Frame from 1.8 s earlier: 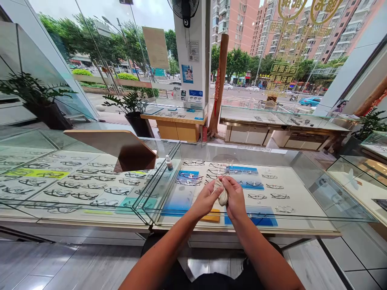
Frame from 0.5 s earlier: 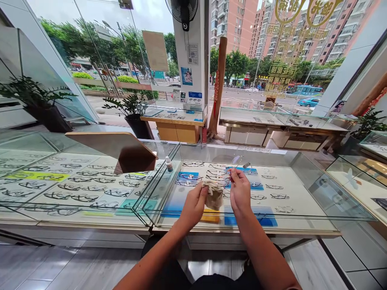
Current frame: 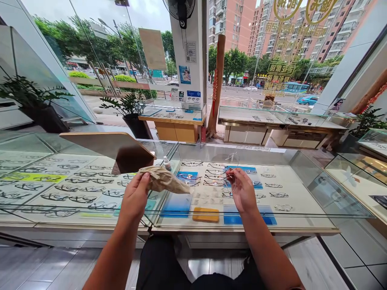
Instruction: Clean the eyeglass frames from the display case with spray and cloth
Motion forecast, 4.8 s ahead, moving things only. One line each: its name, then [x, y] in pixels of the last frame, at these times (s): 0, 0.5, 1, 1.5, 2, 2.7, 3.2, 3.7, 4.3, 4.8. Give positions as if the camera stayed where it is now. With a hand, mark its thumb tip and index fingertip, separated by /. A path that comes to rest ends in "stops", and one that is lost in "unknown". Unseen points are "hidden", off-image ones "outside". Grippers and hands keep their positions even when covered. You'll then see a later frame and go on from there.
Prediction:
rimless clear eyeglasses: [230, 175] [223, 174] [217, 177] [216, 180] [215, 151] [217, 149] [218, 149] [216, 149] stops
beige cleaning cloth: [162, 180] [157, 188] [148, 190] stops
left hand: [150, 172]/[154, 170] [152, 183]/[147, 186] [215, 191]/[211, 169] [216, 185]/[211, 173] [207, 157]/[197, 146] [212, 156]/[199, 143] [213, 156]/[200, 144] [207, 156]/[198, 145] [207, 156]/[196, 146] [209, 156]/[195, 146]
right hand: [235, 171]/[233, 173] [231, 173]/[229, 177] [225, 179]/[224, 187] [226, 178]/[224, 182] [228, 158]/[234, 145] [231, 156]/[237, 142] [231, 155]/[236, 142] [227, 156]/[234, 144] [225, 157]/[232, 145] [227, 157]/[231, 146]

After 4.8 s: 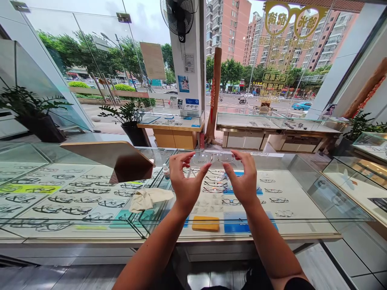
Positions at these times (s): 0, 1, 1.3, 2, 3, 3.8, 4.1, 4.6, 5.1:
rimless clear eyeglasses: [213, 157] [214, 179] [212, 179] [210, 182] [208, 192] [203, 172] [194, 171] hidden hidden
left hand: [209, 163]/[195, 154] [207, 186]/[195, 176] unknown
right hand: [226, 163]/[230, 152] [234, 179]/[231, 174] [233, 180]/[227, 176] [222, 189]/[220, 185] [214, 192]/[213, 193] [225, 195]/[231, 205] [241, 198]/[251, 208] [241, 199]/[251, 210] [244, 197]/[252, 208]

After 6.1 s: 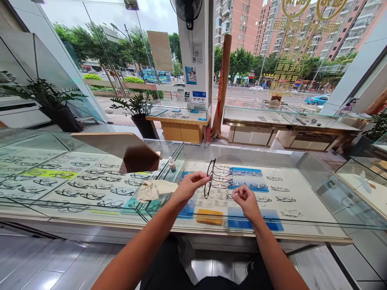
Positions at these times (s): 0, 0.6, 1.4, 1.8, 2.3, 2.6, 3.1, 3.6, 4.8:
black-framed eyeglasses: [210, 178] [217, 190] [206, 181] [209, 182] [213, 183] [213, 186] [222, 190] [222, 196] [228, 194]
small white spray bottle: [172, 164] [172, 164] [172, 164] [172, 164] [172, 164] [172, 164] [172, 164] [172, 164] [182, 175]
left hand: [210, 178]/[207, 182] [217, 192]/[215, 196] [203, 181]/[203, 184] [209, 185]/[206, 186] [211, 191]/[210, 191] [213, 193]/[212, 195] [221, 196]/[220, 197] [219, 196]/[221, 198] [176, 162]/[185, 184]
right hand: [233, 194]/[242, 197] [219, 193]/[229, 196] [230, 188]/[238, 195] [221, 200]/[217, 192] [224, 196]/[223, 181] [234, 189]/[232, 175] [217, 201]/[214, 190] [219, 200]/[216, 199] [228, 194]/[220, 193]

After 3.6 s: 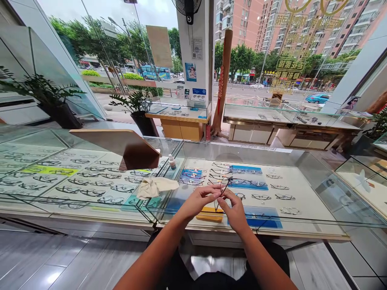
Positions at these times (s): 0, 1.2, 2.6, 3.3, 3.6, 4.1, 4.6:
black-framed eyeglasses: [222, 194] [229, 192] [230, 190] [231, 190] stops
small white spray bottle: [172, 162] [182, 173] [184, 162] [171, 164] stops
left hand: [218, 194]/[221, 195] [175, 159]/[185, 181] [188, 166]/[188, 166] [176, 169]/[174, 163] [166, 176]/[161, 166] [136, 192]/[128, 190] [141, 197]/[139, 198]
right hand: [218, 198]/[216, 197] [228, 192]/[220, 191] [230, 187]/[220, 189] [232, 188]/[223, 190] [234, 189]/[226, 191] stops

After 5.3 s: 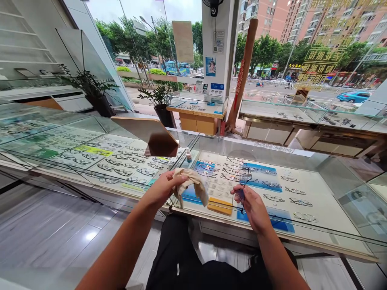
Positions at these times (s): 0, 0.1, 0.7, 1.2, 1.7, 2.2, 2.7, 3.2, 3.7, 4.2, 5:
black-framed eyeglasses: [243, 188] [242, 189] [234, 198] [233, 200] [231, 196] [227, 196] [230, 194] [230, 191] [232, 192] [231, 192] [239, 183]
beige cleaning cloth: [190, 184] [199, 182] [226, 186] [229, 186] [231, 188] [229, 187] [232, 184] [231, 181] [232, 181] [233, 181] [229, 196]
left hand: [189, 176]/[188, 179] [196, 181]/[195, 177] [228, 179]/[227, 179] [229, 181]/[216, 185] [230, 183]/[226, 192] [229, 182]/[225, 185] [231, 187]/[228, 187] [230, 187]/[227, 185] [232, 186]/[229, 184] [231, 185]/[230, 183] [224, 185]/[230, 191]
right hand: [244, 187]/[234, 189] [242, 188]/[232, 191] [234, 194]/[223, 200] [234, 194]/[222, 200] [230, 195]/[220, 201] [224, 197]/[216, 198] [228, 193]/[221, 192] [230, 191]/[224, 199] [231, 191]/[224, 198] [229, 192]/[223, 201] [239, 182]/[231, 184]

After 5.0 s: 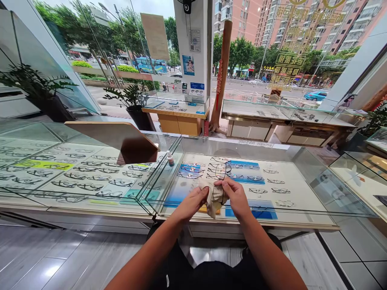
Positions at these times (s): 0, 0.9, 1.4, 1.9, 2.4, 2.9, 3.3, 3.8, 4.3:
black-framed eyeglasses: [223, 182] [225, 178] [223, 180] [222, 180] [220, 179] [221, 180] [220, 176] [220, 177] [237, 173]
beige cleaning cloth: [213, 196] [217, 197] [217, 196] [217, 198] [214, 196] [218, 197] [215, 195] [215, 196] [162, 178]
left hand: [208, 186]/[215, 191] [218, 189]/[224, 182] [218, 184]/[222, 183] [218, 185]/[221, 183] [214, 181]/[220, 183] [217, 180]/[223, 182] [218, 179]/[222, 185] [218, 179]/[222, 184] [159, 166]/[156, 168]
right hand: [223, 181]/[216, 184] [223, 180]/[216, 183] [221, 184]/[214, 184] [220, 185]/[220, 188] [219, 184]/[220, 187] [222, 181]/[222, 184] [221, 180]/[221, 185] [220, 180]/[221, 185] [239, 170]/[238, 174]

